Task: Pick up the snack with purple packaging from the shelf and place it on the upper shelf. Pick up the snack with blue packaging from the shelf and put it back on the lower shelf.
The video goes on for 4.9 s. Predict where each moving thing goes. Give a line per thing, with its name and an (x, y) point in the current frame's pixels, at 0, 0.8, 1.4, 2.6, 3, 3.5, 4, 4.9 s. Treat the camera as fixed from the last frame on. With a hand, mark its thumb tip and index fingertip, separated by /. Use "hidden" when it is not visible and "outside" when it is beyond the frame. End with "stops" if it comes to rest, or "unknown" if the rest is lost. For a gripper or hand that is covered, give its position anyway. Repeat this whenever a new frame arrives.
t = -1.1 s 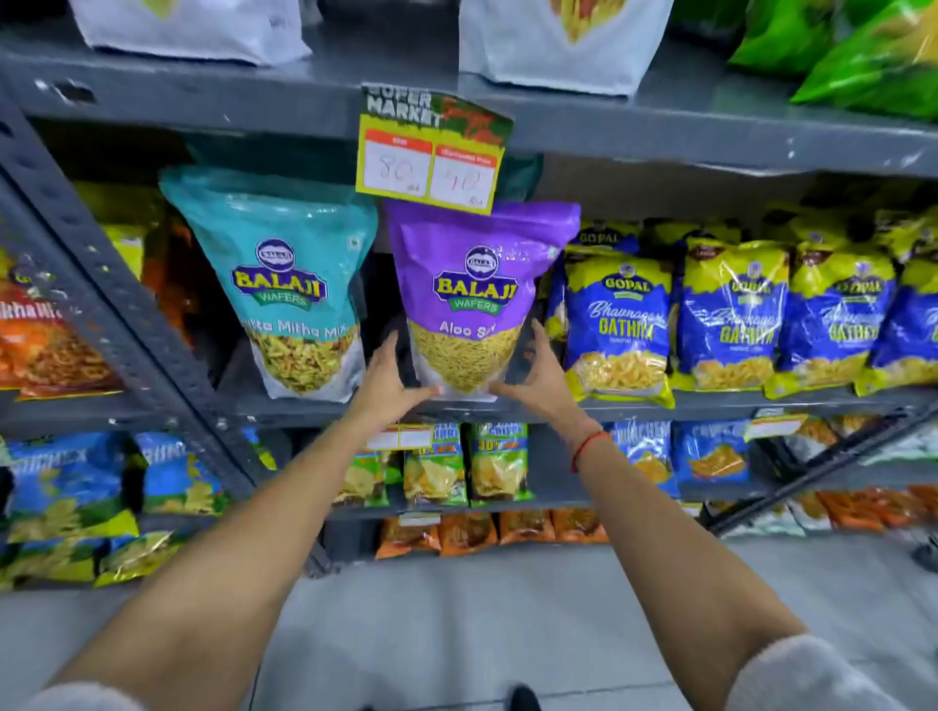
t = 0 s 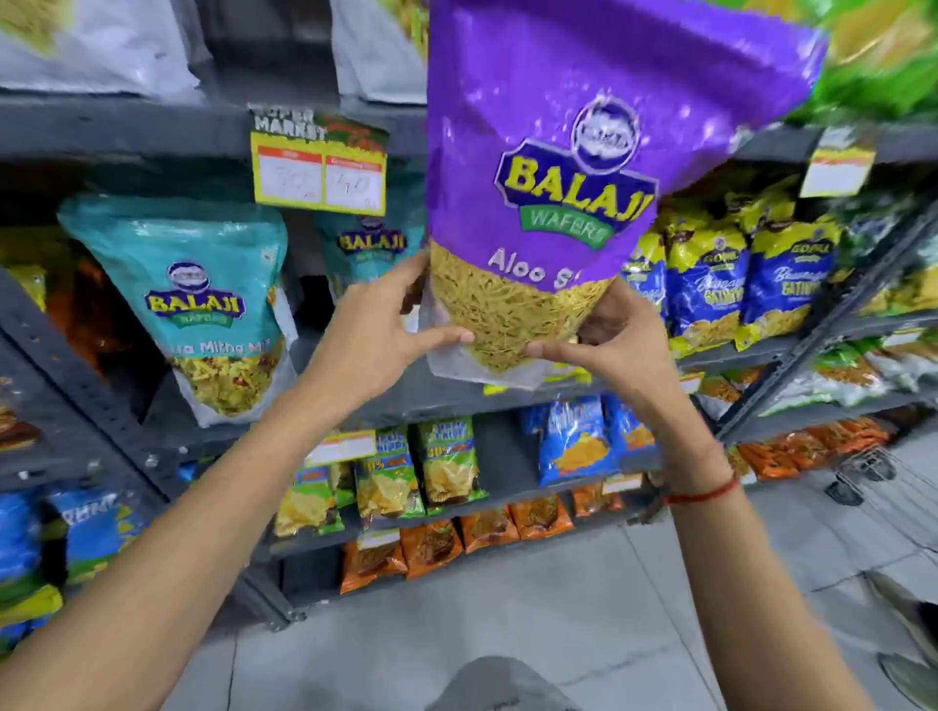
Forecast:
purple Balaji Aloo Sev snack bag: (564, 198) outside outside stops
teal-blue Balaji Khatta Mitha snack bag: (384, 41) (384, 41) (384, 41) outside outside (450, 108) (493, 331) (400, 309)
left hand: (483, 338)/(454, 260) (603, 12)/outside outside outside outside (365, 287)/(320, 219) (405, 392)/(420, 383) (347, 343)/(355, 336)
right hand: (525, 351)/(558, 290) (646, 45)/outside outside outside (360, 23)/outside (443, 277)/(561, 162) (460, 412)/(499, 361) (384, 346)/(429, 321)

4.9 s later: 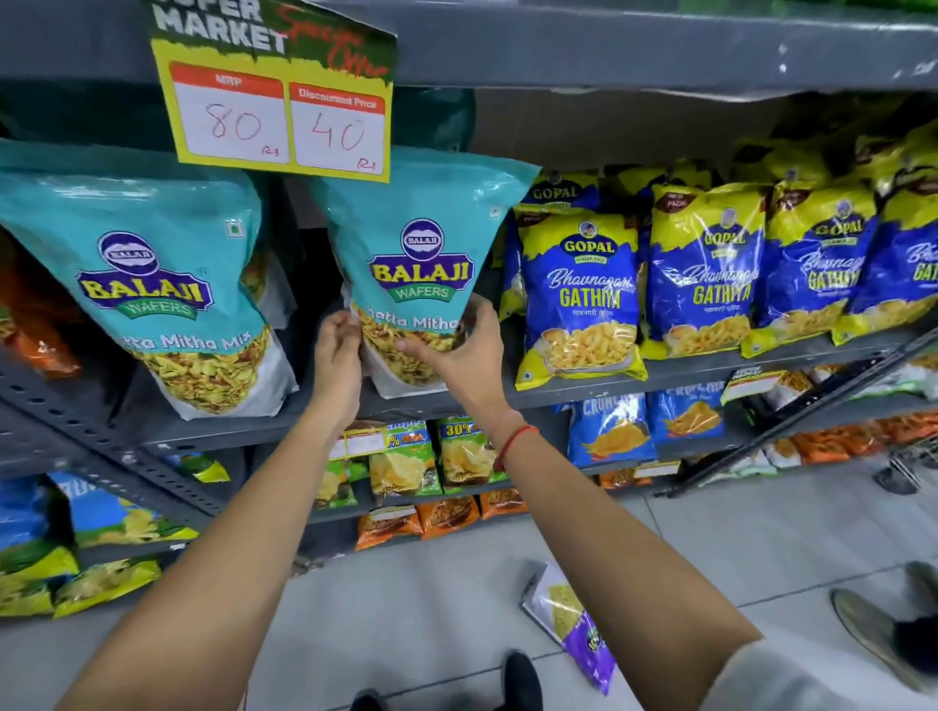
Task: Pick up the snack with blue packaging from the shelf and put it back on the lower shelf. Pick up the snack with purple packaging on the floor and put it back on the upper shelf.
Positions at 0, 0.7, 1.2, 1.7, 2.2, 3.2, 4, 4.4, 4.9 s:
purple Balaji Aloo Sev snack bag: (572, 623) (572, 623) (587, 612) (577, 611) (608, 584) outside hidden outside outside
left hand: (352, 325)/(361, 317) (527, 539)/(525, 530) (567, 600)/(563, 578) (571, 588)/(552, 587) (584, 571)/(577, 571) (799, 377)/(786, 318) outside outside outside
right hand: (395, 339)/(453, 301) (595, 556)/(612, 551) (563, 632)/(555, 653) (568, 608)/(564, 619) (594, 599)/(599, 596) (890, 388)/(923, 341) outside outside outside

